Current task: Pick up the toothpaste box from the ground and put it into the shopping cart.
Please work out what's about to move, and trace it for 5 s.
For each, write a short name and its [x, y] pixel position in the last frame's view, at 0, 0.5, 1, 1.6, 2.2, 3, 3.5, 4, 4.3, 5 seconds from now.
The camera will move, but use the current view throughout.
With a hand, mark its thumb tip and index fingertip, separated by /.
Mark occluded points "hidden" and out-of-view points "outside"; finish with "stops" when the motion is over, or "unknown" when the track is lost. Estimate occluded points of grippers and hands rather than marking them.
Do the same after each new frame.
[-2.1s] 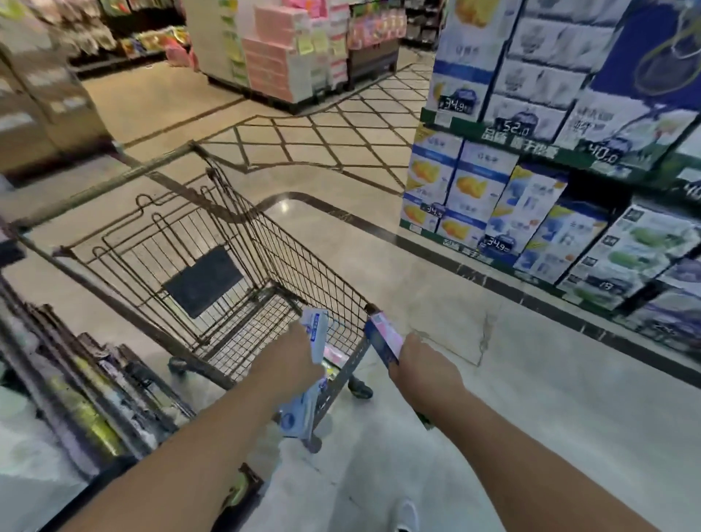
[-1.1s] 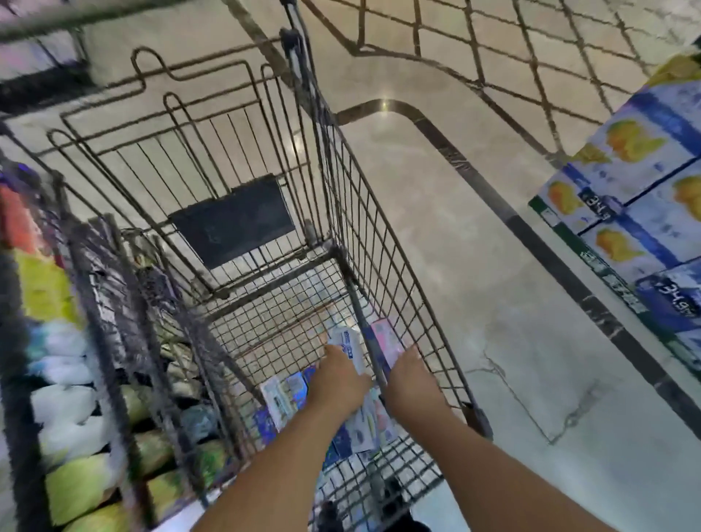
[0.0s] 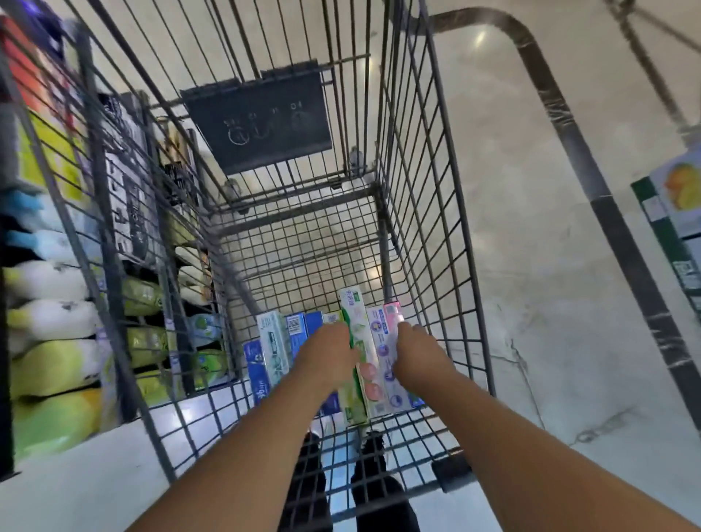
left hand: [356, 349]/[348, 346] [162, 351]/[106, 228] unknown
right hand: [396, 364]/[401, 337] [398, 273]/[380, 192] outside unknown

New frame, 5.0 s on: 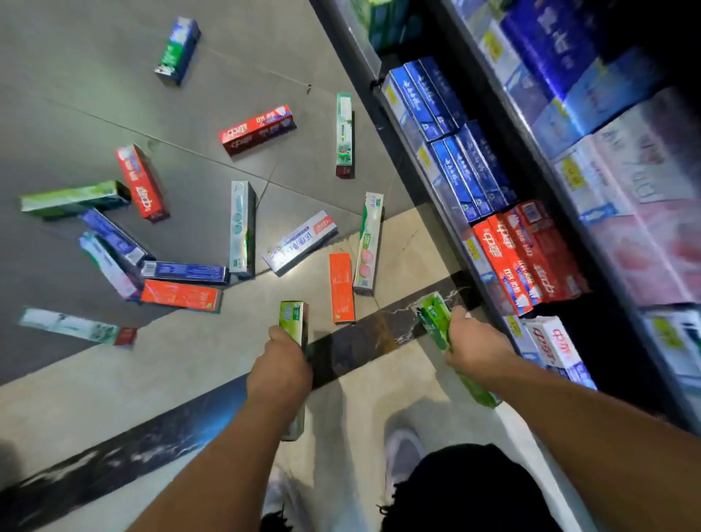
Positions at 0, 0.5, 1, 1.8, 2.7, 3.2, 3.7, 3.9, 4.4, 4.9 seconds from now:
green and white toothpaste box: [291, 370] hidden hidden hidden hidden hidden hidden hidden outside outside

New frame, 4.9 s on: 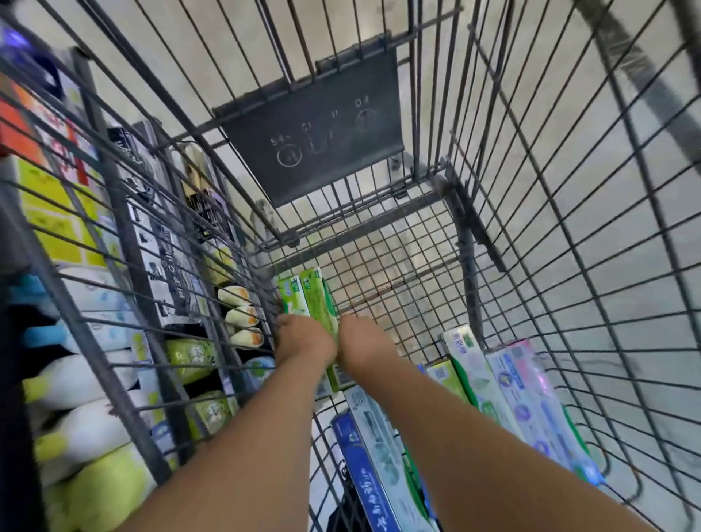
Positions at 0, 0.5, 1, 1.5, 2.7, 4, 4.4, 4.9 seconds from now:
green and white toothpaste box: [301, 332] [301, 353] stops
bright green toothpaste box: [325, 327] [325, 343] stops
left hand: [307, 337]/[277, 324] [367, 357]/[328, 283] unknown
right hand: [349, 342]/[346, 335] [450, 331]/[451, 280] unknown

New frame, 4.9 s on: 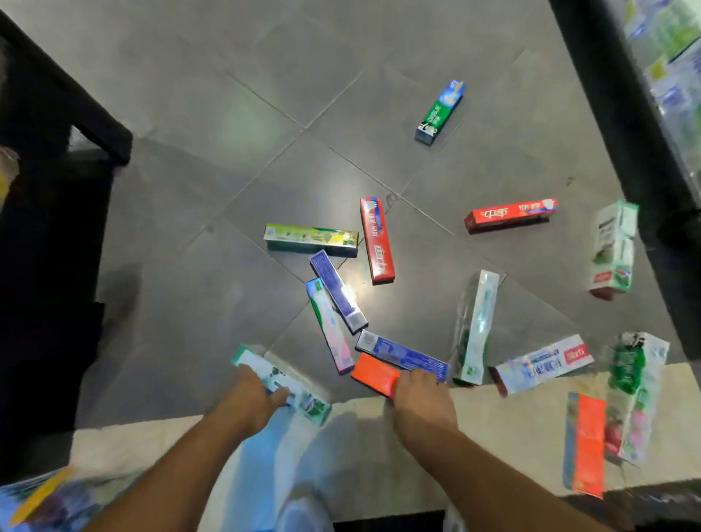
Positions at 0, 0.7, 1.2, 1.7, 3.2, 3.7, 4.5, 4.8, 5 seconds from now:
teal and white toothpaste box: [282, 385] [260, 393] hidden hidden hidden hidden hidden hidden hidden
left hand: [290, 392]/[254, 383] [269, 396]/[228, 344] unknown
right hand: [401, 412]/[406, 401] [384, 403]/[398, 371] unknown

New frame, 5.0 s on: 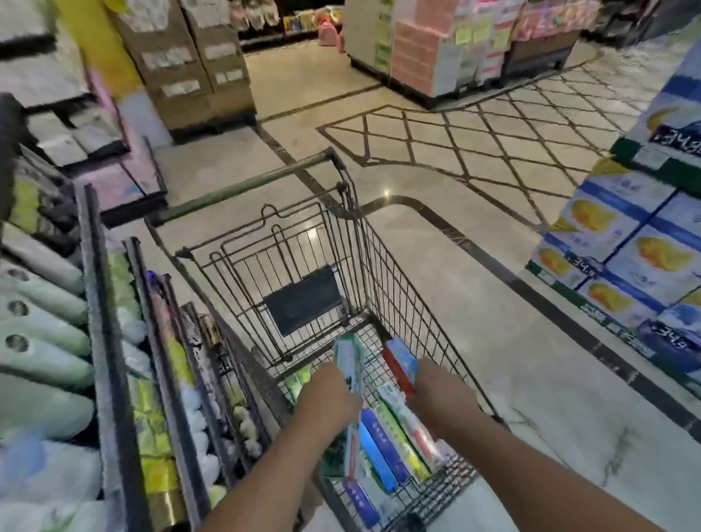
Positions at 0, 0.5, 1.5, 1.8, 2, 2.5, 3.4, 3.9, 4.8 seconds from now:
teal and white toothpaste box: [343, 408] [329, 369] [325, 391] [323, 391] [323, 391] [323, 391] hidden hidden hidden
orange and blue toothpaste box: [414, 386] [368, 341] [335, 384] [336, 385] [336, 385] [336, 385] hidden hidden hidden
left hand: [357, 398]/[342, 388] [333, 357]/[306, 350] [318, 393]/[312, 386] [330, 388]/[321, 392] [331, 368]/[312, 363] [345, 425]/[307, 378] unknown
right hand: [413, 389]/[415, 371] [366, 345]/[372, 335] [341, 392]/[339, 388] [356, 373]/[350, 364] [367, 351]/[358, 339] [401, 382]/[380, 344] outside unknown

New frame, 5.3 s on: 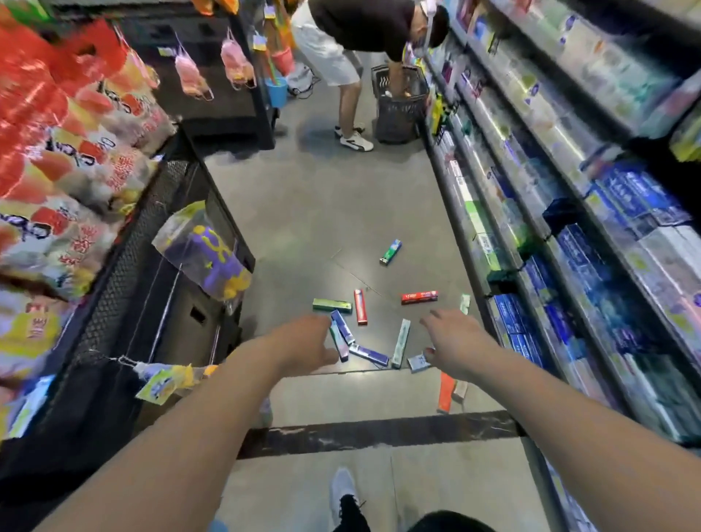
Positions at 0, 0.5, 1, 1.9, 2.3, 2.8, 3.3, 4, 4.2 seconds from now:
blue, green and pink toothpaste box: [338, 340] [338, 340] [338, 340] [333, 329] [339, 258] [382, 173] [602, 305] hidden hidden
silvery white and green toothpaste box: [401, 343] [401, 343] [401, 343] [403, 336] [412, 276] [475, 226] [693, 483] hidden hidden
left hand: [337, 352]/[328, 325] [351, 289]/[341, 279] [349, 320]/[338, 316] [338, 330]/[332, 321] [345, 257]/[337, 249] [394, 175]/[392, 161] [627, 325]/[649, 304] unknown
right hand: [424, 347]/[424, 327] [426, 287]/[424, 278] [402, 321]/[407, 314] [398, 336]/[410, 319] [412, 275]/[415, 269] [471, 221]/[481, 215] [692, 464]/outside unknown

